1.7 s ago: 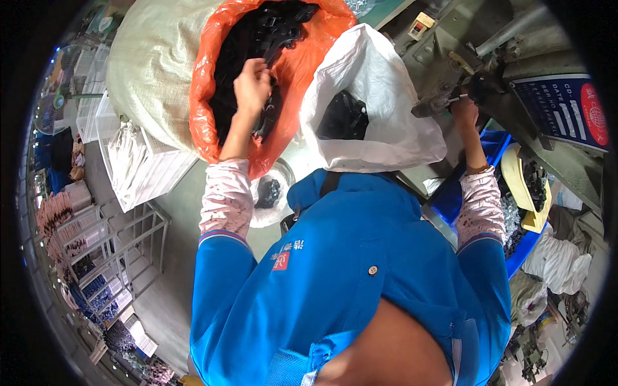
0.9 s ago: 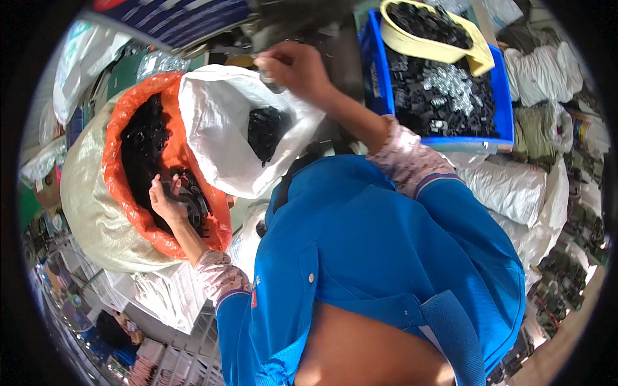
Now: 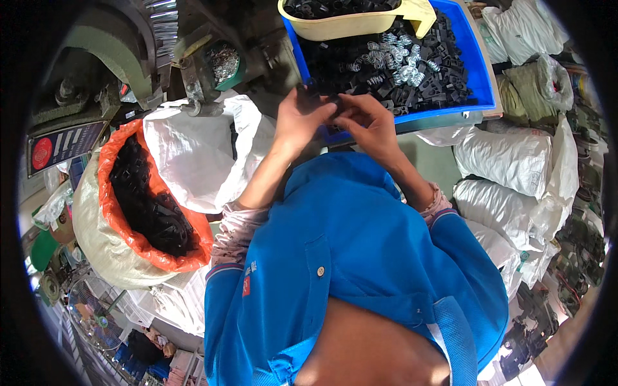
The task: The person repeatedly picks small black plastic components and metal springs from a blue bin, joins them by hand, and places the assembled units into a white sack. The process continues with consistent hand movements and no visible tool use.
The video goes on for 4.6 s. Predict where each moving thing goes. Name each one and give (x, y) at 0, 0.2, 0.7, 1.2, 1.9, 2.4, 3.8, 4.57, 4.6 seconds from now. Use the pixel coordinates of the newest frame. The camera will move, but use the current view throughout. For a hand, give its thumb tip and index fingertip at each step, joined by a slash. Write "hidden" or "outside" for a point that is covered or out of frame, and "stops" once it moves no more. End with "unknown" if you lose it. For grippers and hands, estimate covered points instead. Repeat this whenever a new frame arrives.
curved black plastic arm: (311, 98) (308, 95) (301, 84) (341, 62) (314, 73) (277, 91) (253, 107) (288, 138) (288, 138)
small metal coil spring: hidden hidden hidden (393, 66) (342, 73) (291, 87) (274, 94) (290, 102) (291, 101)
left hand: (331, 107)/(320, 95) (321, 105)/(319, 94) (321, 83)/(323, 70) (369, 72)/(356, 65) (336, 84)/(334, 72) (299, 97)/(291, 86) (271, 103)/(263, 97) (298, 122)/(297, 106) (298, 122)/(298, 106)
right hand: (339, 117)/(340, 97) (356, 106)/(353, 93) (399, 55)/(402, 44) (403, 61)/(394, 56) (353, 75)/(347, 67) (309, 87)/(289, 81) (298, 74)/(288, 71) stops

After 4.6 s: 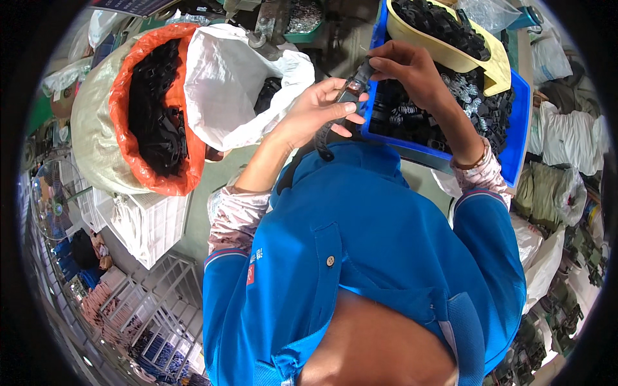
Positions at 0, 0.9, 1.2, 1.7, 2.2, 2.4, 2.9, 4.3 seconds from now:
curved black plastic arm: (334, 114) (362, 74) (352, 71) (297, 57) (261, 66) (250, 55) (248, 40) (199, 89)
small black plastic sleeve: (365, 71) (379, 64) hidden hidden hidden hidden hidden hidden
black plastic hinge piece: hidden hidden hidden (389, 15) (289, 48) (279, 42) (288, 30) hidden
left hand: (353, 105)/(358, 91) (375, 86)/(353, 76) (361, 85)/(340, 91) (309, 67)/(290, 77) (265, 78)/(244, 85) (254, 72)/(241, 73) (251, 45)/(249, 31) (197, 108)/(194, 98)
right hand: (374, 62)/(368, 57) (390, 76)/(384, 71) (463, 7)/outside (409, 14)/(398, 7) (291, 56)/(284, 43) (280, 55)/(271, 44) (282, 37)/(280, 25) (329, 19)/(335, 15)

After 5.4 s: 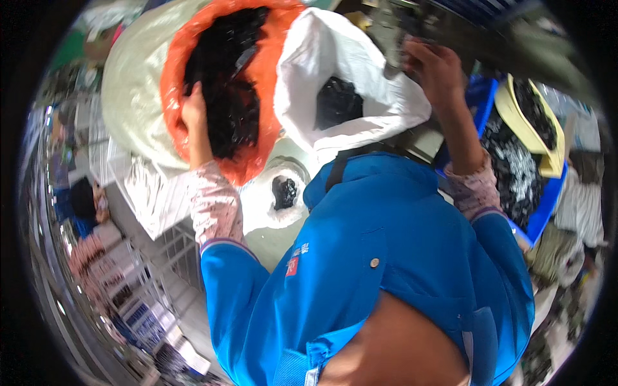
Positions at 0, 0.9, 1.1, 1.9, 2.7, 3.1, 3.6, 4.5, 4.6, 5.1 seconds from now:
curved black plastic arm: hidden (441, 124) (479, 152) (463, 134) (474, 139) (472, 134) (434, 117) (413, 154) (414, 159) (417, 167)
small metal coil spring: hidden (480, 162) (485, 170) (474, 155) (488, 160) (490, 154) (455, 123) (444, 125) (444, 128) hidden
small black plastic sleeve: hidden hidden hidden hidden (517, 197) (525, 193) (465, 130) (457, 120) (456, 121) (446, 134)
left hand: (197, 81)/(187, 85) (456, 141)/(458, 128) (484, 175)/(489, 162) (474, 150)/(473, 147) (485, 158)/(486, 152) (486, 152)/(488, 145) (455, 130)/(453, 123) (431, 143)/(435, 128) (433, 149)/(438, 133) (438, 156)/(442, 141)
right hand: (410, 44)/(404, 41) (480, 171)/(486, 161) (484, 177)/(490, 169) (484, 166)/(489, 161) (513, 196)/(522, 189) (525, 195)/(530, 186) (478, 142)/(471, 128) (474, 120)/(463, 107) (471, 121)/(461, 108) (455, 130)/(448, 119)

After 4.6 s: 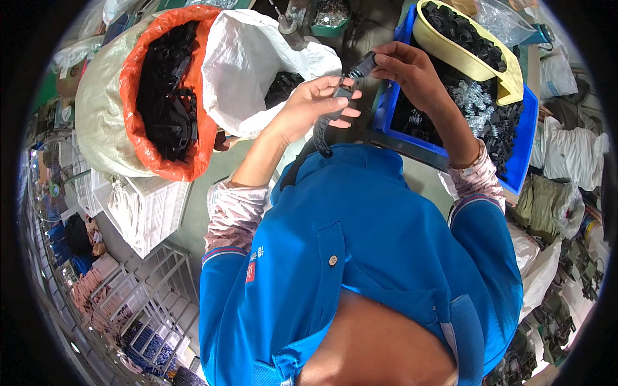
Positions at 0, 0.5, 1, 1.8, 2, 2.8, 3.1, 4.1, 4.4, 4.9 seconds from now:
curved black plastic arm: (328, 113) (333, 120) (339, 113) (352, 79) (340, 73) (289, 50) (282, 44) (268, 27) (266, 27) (227, 73)
small black plastic sleeve: (366, 66) (359, 81) (366, 81) hidden hidden hidden hidden hidden hidden hidden
black plastic hinge piece: hidden hidden hidden hidden hidden (325, 36) (311, 34) (324, 25) (327, 27) (252, 69)
left hand: (344, 98)/(352, 83) (352, 104)/(358, 91) (363, 99)/(363, 90) (361, 89)/(342, 89) (350, 83)/(329, 87) (291, 64)/(273, 69) (280, 59)/(264, 60) (266, 37)/(267, 30) (265, 36)/(265, 28) (223, 67)/(216, 57)
right hand: (380, 59)/(371, 53) (367, 74)/(362, 69) (377, 78)/(373, 74) (444, 19)/(443, 7) (433, 15)/(423, 2) (327, 46)/(321, 33) (310, 43)/(304, 30) (336, 20)/(329, 12) (342, 27)/(338, 16) (354, 21)/(359, 11)

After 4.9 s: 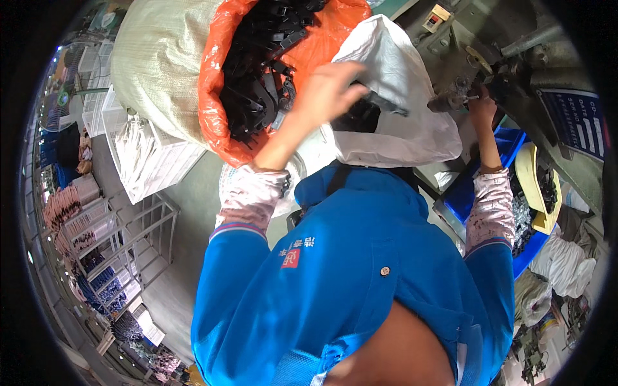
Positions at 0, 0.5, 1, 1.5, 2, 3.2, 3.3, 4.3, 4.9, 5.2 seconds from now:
curved black plastic arm: hidden (288, 44) (246, 58) (415, 146) (488, 190) (492, 200) (491, 200) (492, 196) (477, 184) (472, 178)
small metal coil spring: hidden hidden hidden hidden hidden (491, 221) (491, 222) (502, 213) hidden hidden
small black plastic sleeve: hidden hidden hidden hidden hidden hidden hidden (498, 218) (498, 203) (494, 183)
left hand: (364, 83)/(363, 67) (287, 50)/(282, 40) (249, 61)/(239, 52) (430, 140)/(429, 127) (488, 205)/(497, 197) (494, 217)/(494, 212) (492, 218)/(491, 214) (494, 215)/(499, 203) (481, 200)/(489, 185) (482, 189)/(485, 173)
right hand: (466, 91)/(473, 85) (478, 100)/(474, 95) (455, 79)/(453, 76) (489, 219)/(493, 214) (498, 210)/(506, 207) (492, 227)/(493, 222) (491, 227)/(494, 223) (503, 222)/(506, 212) (496, 207)/(499, 200) (501, 188)/(496, 176)

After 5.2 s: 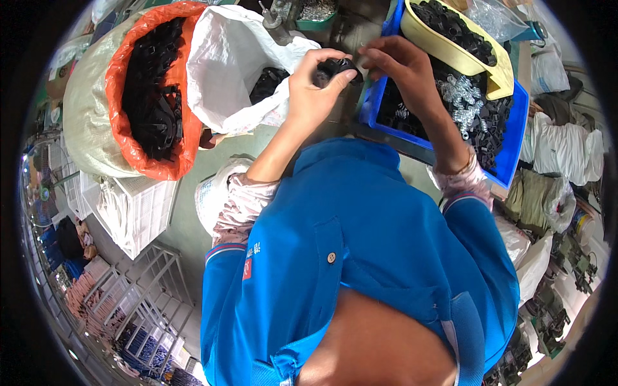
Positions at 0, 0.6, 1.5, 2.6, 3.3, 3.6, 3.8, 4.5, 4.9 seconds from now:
curved black plastic arm: (329, 70) (315, 70) (322, 106) (349, 103) (348, 65) (319, 60) (309, 57) (289, 45) (267, 44)
small metal coil spring: hidden (342, 69) (376, 64) hidden hidden hidden hidden hidden hidden
small black plastic sleeve: (361, 60) (356, 71) (388, 58) (370, 76) hidden hidden hidden hidden hidden
black plastic hinge piece: hidden hidden hidden hidden hidden hidden (451, 14) (337, 17) (300, 27)
left hand: (353, 75)/(342, 57) (337, 73)/(335, 66) (348, 97)/(346, 85) (364, 88)/(368, 78) (364, 72)/(351, 76) (331, 62)/(317, 68) (315, 61)/(300, 67) (292, 56)/(275, 62) (271, 56)/(253, 62)
right hand: (370, 58)/(363, 53) (372, 77)/(368, 71) (404, 54)/(392, 48) (378, 73)/(374, 68) (453, 16)/(449, 5) (450, 15)/(447, 6) (448, 14)/outside (353, 20)/(342, 8) (304, 30)/(298, 23)

